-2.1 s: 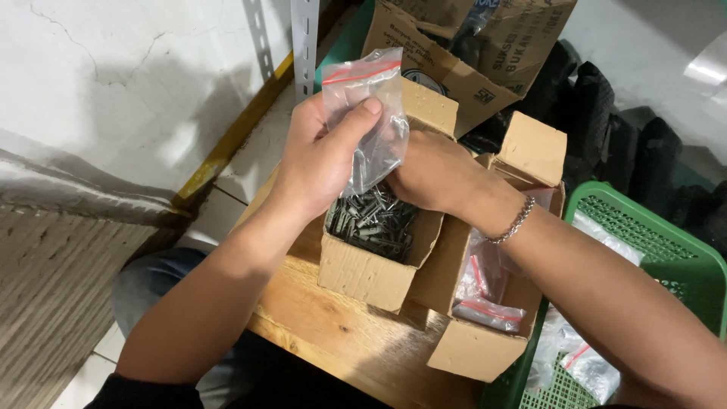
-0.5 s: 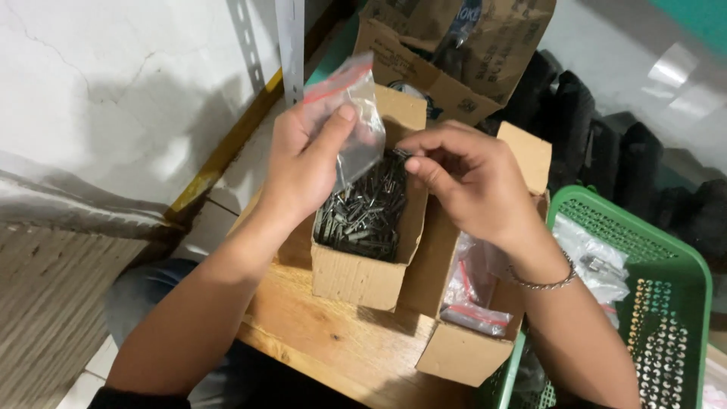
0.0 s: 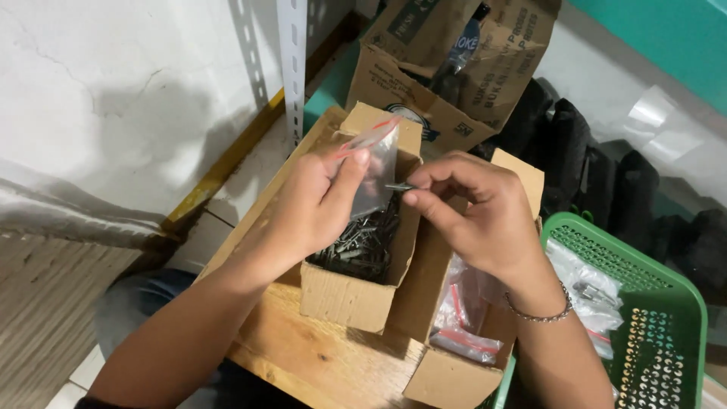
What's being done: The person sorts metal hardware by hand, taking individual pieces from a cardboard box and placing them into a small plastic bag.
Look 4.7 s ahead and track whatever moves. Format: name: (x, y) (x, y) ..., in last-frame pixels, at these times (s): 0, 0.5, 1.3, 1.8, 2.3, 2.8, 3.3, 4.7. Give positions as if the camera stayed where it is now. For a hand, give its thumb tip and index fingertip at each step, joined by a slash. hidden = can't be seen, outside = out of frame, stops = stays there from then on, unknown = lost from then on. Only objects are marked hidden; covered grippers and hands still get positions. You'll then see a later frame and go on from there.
small clear zip bag with red seal: (368, 166) (376, 190) (374, 192) (375, 187) (375, 189) (373, 181) (378, 189) (376, 187)
left hand: (363, 157)/(377, 176) (377, 184)/(378, 203) (385, 185)/(387, 194) (383, 183)/(390, 175) (385, 186)/(386, 186) (370, 170)/(398, 134) (383, 184)/(387, 186) (374, 166)/(378, 205)
right hand: (411, 200)/(415, 191) (407, 200)/(410, 189) (417, 187)/(420, 197) (418, 187)/(421, 182) (417, 190)/(425, 203) (417, 190)/(424, 183) (410, 196)/(429, 205) (421, 184)/(432, 177)

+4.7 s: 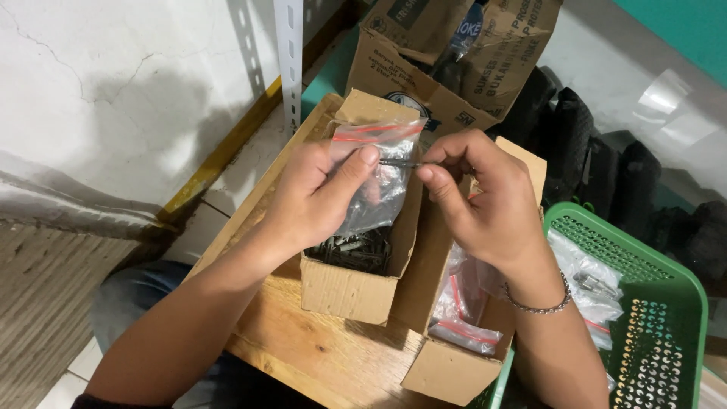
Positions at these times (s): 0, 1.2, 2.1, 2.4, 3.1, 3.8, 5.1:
small clear zip bag with red seal: (375, 176) (376, 186) (371, 173) (377, 179) (377, 186) (377, 192) (375, 177)
small silver metal hardware pieces: (401, 164) (406, 172) (411, 172) (413, 175) (432, 181) (412, 182) (409, 165)
left hand: (373, 154)/(377, 195) (383, 169)/(406, 154) (370, 153)/(401, 133) (386, 165)/(408, 138) (380, 166)/(394, 171) (391, 174)/(412, 172) (375, 157)/(399, 149)
right hand: (422, 174)/(433, 166) (420, 175)/(431, 183) (412, 185)/(421, 171) (409, 189)/(419, 176) (424, 194)/(441, 182) (407, 198)/(417, 180) (416, 181)/(425, 168)

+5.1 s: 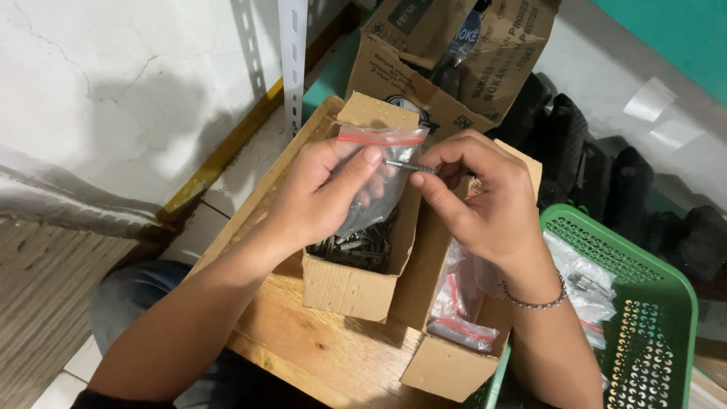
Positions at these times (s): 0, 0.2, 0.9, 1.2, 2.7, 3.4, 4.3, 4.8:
small clear zip bag with red seal: (376, 177) (373, 177) (374, 181) (374, 183) (376, 193) (385, 200) (383, 196) (416, 169)
small silver metal hardware pieces: (410, 166) (410, 168) (412, 166) (421, 168) (426, 161) (402, 170) (394, 199) (390, 215)
left hand: (377, 157)/(400, 149) (366, 147)/(384, 172) (381, 162)/(404, 147) (382, 167)/(393, 171) (388, 177)/(384, 202) (399, 192)/(405, 186) (393, 186)/(398, 205) (389, 230)/(410, 173)
right hand: (417, 182)/(426, 168) (416, 182)/(425, 169) (419, 180)/(428, 166) (423, 181)/(437, 167) (421, 179)/(434, 153) (422, 176)/(415, 163) (411, 199)/(408, 186) (448, 160)/(455, 148)

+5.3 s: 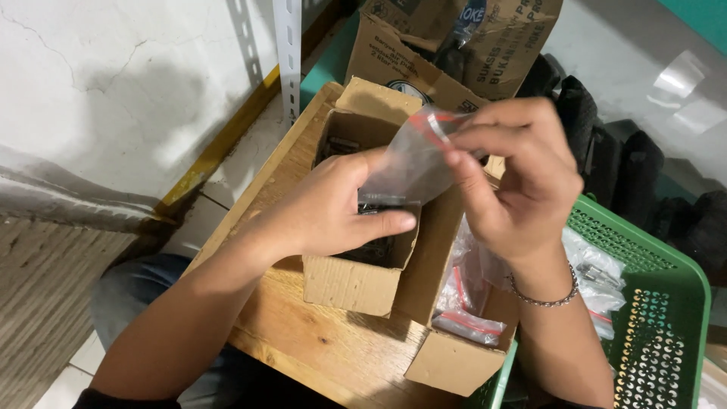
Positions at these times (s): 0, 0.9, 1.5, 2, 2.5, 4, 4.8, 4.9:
small clear zip bag with red seal: (412, 159) (373, 128) (361, 102) (345, 89) (351, 95) (373, 133) (366, 134) (367, 133)
small silver metal hardware pieces: (389, 201) (365, 183) (368, 159) (354, 148) (345, 151) (355, 177) stops
small silver metal hardware pieces: hidden hidden hidden (374, 166) (390, 147) (400, 130) stops
left hand: (408, 226)/(422, 172) (378, 137)/(382, 119) (361, 92)/(377, 89) (338, 77)/(355, 70) (343, 82)/(370, 72) (372, 116)/(379, 150) (380, 119)/(380, 145) (382, 117)/(371, 156)
right hand: (446, 149)/(454, 142) (400, 197)/(414, 193) (361, 172)/(357, 162) (382, 180)/(382, 174) (389, 166)/(391, 167) (413, 144)/(419, 136) (408, 139)/(404, 148) (409, 138)/(406, 154)

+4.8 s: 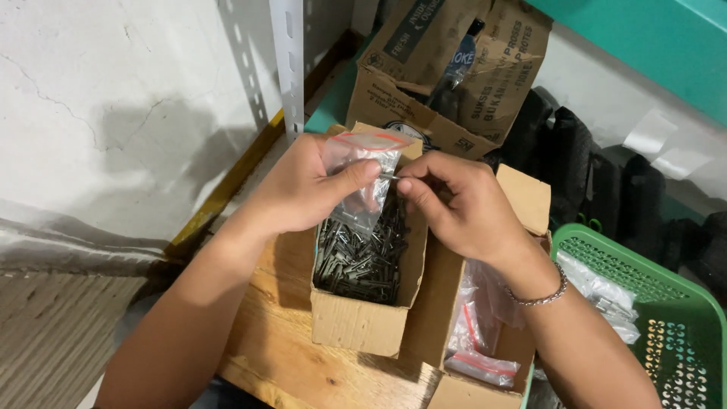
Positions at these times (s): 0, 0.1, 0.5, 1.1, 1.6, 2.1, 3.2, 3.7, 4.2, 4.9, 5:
small clear zip bag with red seal: (365, 180) (365, 181) (365, 187) (370, 185) (374, 199) (373, 201) (371, 180) (374, 188) (375, 202) stops
small silver metal hardware pieces: (353, 220) (354, 220) (356, 221) (351, 229) (364, 241) (364, 243) (363, 229) (358, 234) (362, 243) (366, 235) (366, 234)
small silver metal hardware pieces: (390, 177) (391, 177) (393, 181) (391, 199) (401, 189) (399, 193) (396, 186) (397, 185) (402, 190) (415, 193) (416, 191)
left hand: (376, 167)/(378, 188) (378, 167)/(369, 201) (389, 177)/(383, 197) (375, 155)/(386, 184) (391, 185)/(389, 205) (386, 193)/(372, 225) (373, 154)/(384, 188) (384, 166)/(394, 200) (384, 179)/(399, 205) (399, 173)/(418, 194) (400, 172)/(417, 199)
right hand: (404, 182)/(401, 190) (404, 182)/(403, 196) (406, 180)/(402, 206) (406, 201)/(401, 203) (411, 190)/(406, 193) (411, 196)/(416, 206) (421, 185)/(413, 192) (416, 189)/(414, 190) (417, 192)/(417, 202) (409, 198)/(416, 197) (410, 195)/(414, 194)

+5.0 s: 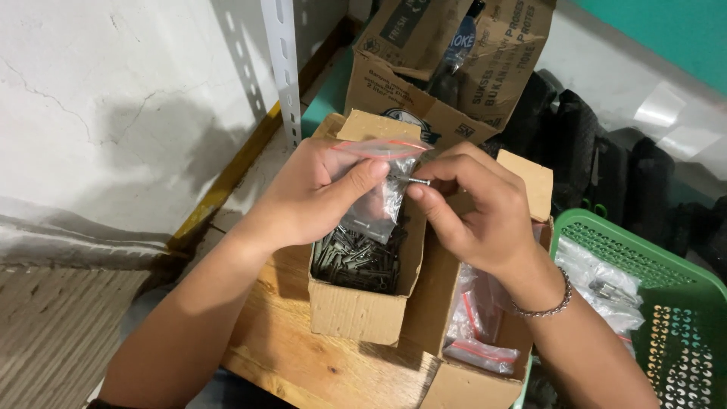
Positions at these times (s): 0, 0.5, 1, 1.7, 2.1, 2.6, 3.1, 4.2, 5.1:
small silver metal hardware pieces: (362, 226) (363, 229) (356, 230) (364, 242) (363, 229) stops
small silver metal hardware pieces: (415, 181) (416, 182) (417, 204) (399, 198) (402, 180) (403, 179) (401, 183) (418, 194) (404, 195)
left hand: (397, 161)/(415, 189) (394, 182)/(397, 202) (370, 161)/(384, 180) (397, 183)/(392, 206) (389, 182)/(401, 167) (389, 172)/(402, 170) (380, 164)/(387, 187) (380, 163)/(387, 193) (380, 166)/(393, 184)
right hand: (408, 185)/(413, 184) (410, 185)/(414, 177) (409, 219)/(427, 209) (401, 209)/(409, 197) (417, 189)/(413, 177) (409, 193)/(409, 174) (409, 194)/(416, 180) (411, 200)/(416, 188) (411, 201)/(418, 189)

